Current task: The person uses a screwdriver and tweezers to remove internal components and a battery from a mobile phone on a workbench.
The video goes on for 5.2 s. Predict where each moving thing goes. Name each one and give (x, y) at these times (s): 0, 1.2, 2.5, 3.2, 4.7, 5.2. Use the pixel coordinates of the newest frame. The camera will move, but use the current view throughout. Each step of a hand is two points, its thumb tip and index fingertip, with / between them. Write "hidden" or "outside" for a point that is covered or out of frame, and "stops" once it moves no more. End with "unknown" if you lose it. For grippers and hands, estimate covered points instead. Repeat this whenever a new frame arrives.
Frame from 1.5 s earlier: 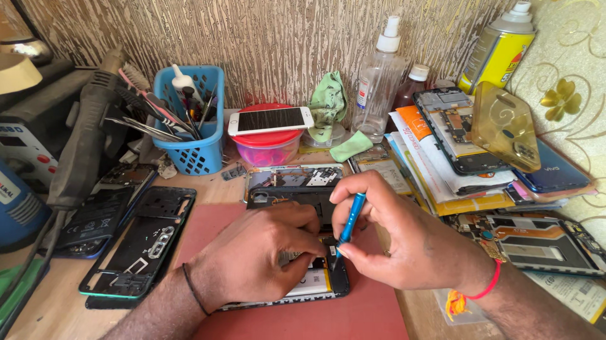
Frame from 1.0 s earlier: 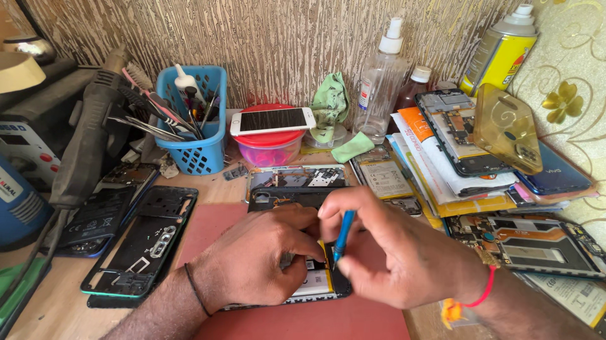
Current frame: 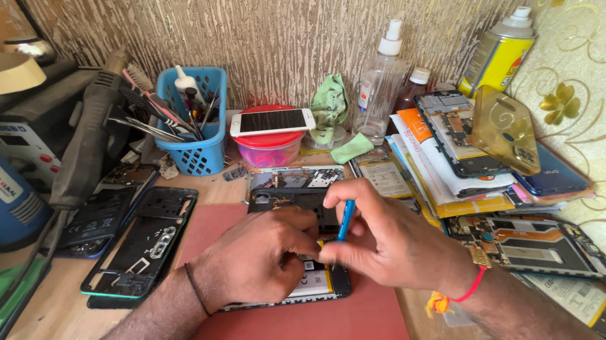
blue precision screwdriver: (345, 225) (344, 227) (342, 224) (341, 202) (334, 204) (336, 202)
right hand: (332, 256)/(337, 202) (329, 245)/(334, 203) (334, 254)/(332, 204) (336, 233)/(322, 169) (334, 226)/(321, 184) (342, 223)/(324, 180)

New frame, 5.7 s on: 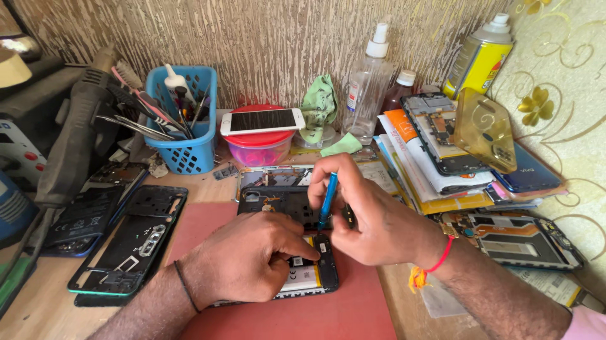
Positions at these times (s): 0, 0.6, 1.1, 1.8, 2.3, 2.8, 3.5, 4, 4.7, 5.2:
blue precision screwdriver: (327, 202) (327, 198) (330, 195) (345, 194) (340, 196) stops
left hand: (275, 264)/(314, 261) (275, 264)/(315, 259) (278, 261)/(312, 257) (313, 247)/(312, 241) (312, 245)/(305, 239) (314, 246)/(308, 238) (314, 244)/(309, 237) (274, 201)/(268, 198) (278, 207)/(275, 205) (305, 241)/(305, 232)
right hand: (332, 220)/(317, 181) (319, 222)/(320, 176) (316, 221)/(319, 174) (341, 216)/(341, 172) (340, 220)/(335, 177) (322, 215)/(320, 173) (326, 217)/(323, 175) (330, 219)/(319, 175) (330, 215)/(326, 172) (334, 221)/(325, 177)

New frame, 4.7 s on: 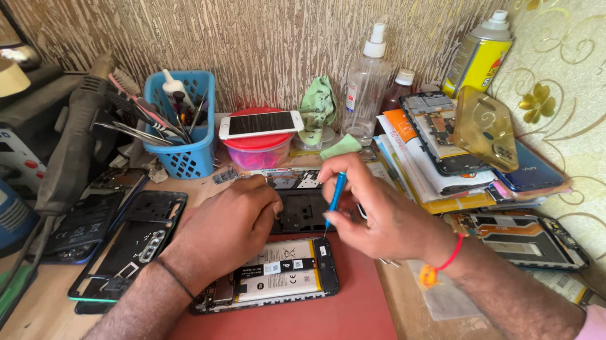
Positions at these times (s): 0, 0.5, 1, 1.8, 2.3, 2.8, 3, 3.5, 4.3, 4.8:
blue precision screwdriver: (334, 201) (334, 200) (338, 202) (407, 214) (398, 258) (394, 247) (396, 251) (403, 262) stops
opened phone with white battery: (265, 274) (265, 274) (265, 274) (265, 274) (265, 274) (265, 274) (267, 277) (288, 257) (307, 198) (306, 204)
small black phone speaker cover: (326, 265) (326, 265) (326, 265) (326, 265) (326, 265) (326, 265) (325, 267) (298, 181) hidden hidden
left hand: (276, 211)/(273, 209) (303, 244)/(304, 236) (313, 245)/(315, 241) (323, 239)/(315, 237) (321, 230)/(312, 225) (289, 319)/(266, 256) (287, 316)/(267, 250) (323, 223)/(264, 211) (262, 182)/(279, 153) (269, 215)/(309, 162)
right hand: (329, 219)/(323, 175) (332, 224)/(322, 181) (337, 223)/(325, 177) (402, 241)/(393, 181) (393, 267)/(375, 210) (378, 259)/(370, 210) (345, 254)/(349, 222) (303, 257)/(290, 232) (361, 217)/(328, 172) (361, 213)/(331, 184)

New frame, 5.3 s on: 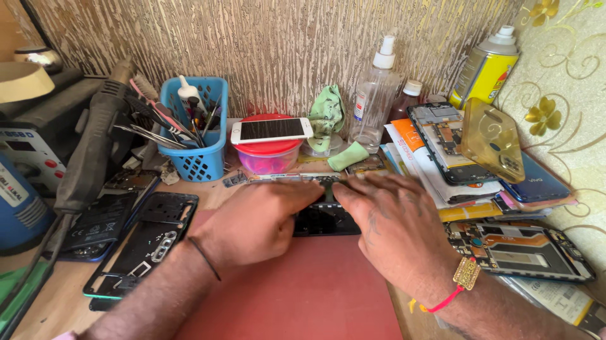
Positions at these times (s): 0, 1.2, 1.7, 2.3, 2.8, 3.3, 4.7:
opened phone with white battery: (322, 207) (313, 143) (287, 145) (286, 148) (279, 147) stops
left hand: (281, 214)/(325, 174) (314, 175)/(325, 167) (274, 149)/(308, 150) (263, 147)/(303, 147) (255, 146)/(290, 144) stops
right hand: (367, 213)/(342, 187) (370, 163)/(352, 152) (321, 211)/(320, 199) (307, 217)/(313, 193) (298, 213)/(305, 190) (295, 215)/(303, 190) (304, 213)/(304, 193)

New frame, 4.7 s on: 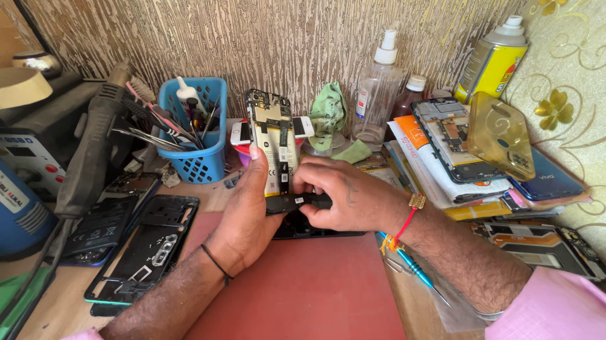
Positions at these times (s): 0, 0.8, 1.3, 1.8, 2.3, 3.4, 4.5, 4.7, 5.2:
opened phone with white battery: (274, 152) (275, 154) (271, 154) (269, 155) (268, 150) (272, 154) (297, 165) (299, 164) (299, 186)
small black phone speaker cover: (286, 202) (284, 204) (282, 209) (295, 224) (322, 204) hidden hidden hidden hidden
left hand: (251, 152)/(286, 149) (250, 150)/(289, 145) (249, 148)/(290, 147) (244, 146)/(289, 147) (228, 137)/(290, 139) (226, 142)/(284, 141) (299, 200)/(312, 168) (301, 198)/(315, 170) (307, 201)/(316, 182)
right hand: (304, 215)/(303, 195) (301, 213)/(302, 195) (299, 216)/(304, 200) (312, 214)/(309, 209) (339, 203)/(340, 193) (298, 218)/(277, 207) (345, 133)/(345, 115) (327, 151)/(314, 138) (323, 155)/(312, 128)

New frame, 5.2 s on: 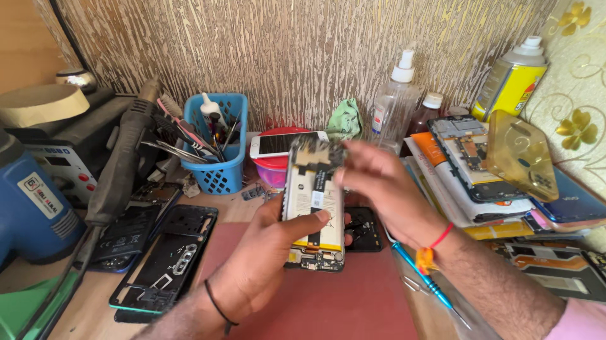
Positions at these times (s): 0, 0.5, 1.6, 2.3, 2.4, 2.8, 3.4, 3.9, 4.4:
opened phone with white battery: (314, 204) (289, 211) (269, 172) (282, 201) (286, 202) (292, 205) (300, 214) (314, 222) (314, 222)
metal tweezers: hidden hidden hidden (189, 71) (262, 30) (409, 95) (389, 169) (353, 170) (372, 159)
left hand: (322, 219)/(331, 201) (295, 210)/(304, 198) (267, 206)/(276, 197) (288, 211)/(296, 195) (293, 213)/(301, 193) (306, 222)/(311, 187) (310, 219)/(315, 200) (323, 239)/(326, 205) (324, 239)/(327, 207)
right hand: (338, 175)/(327, 148) (210, 145)/(199, 128) (166, 129)/(163, 123) (233, 48)/(225, 50) (335, 51)/(325, 56) (434, 150)/(409, 138) (379, 184)/(363, 185) (322, 193)/(319, 190) (343, 193)/(342, 202)

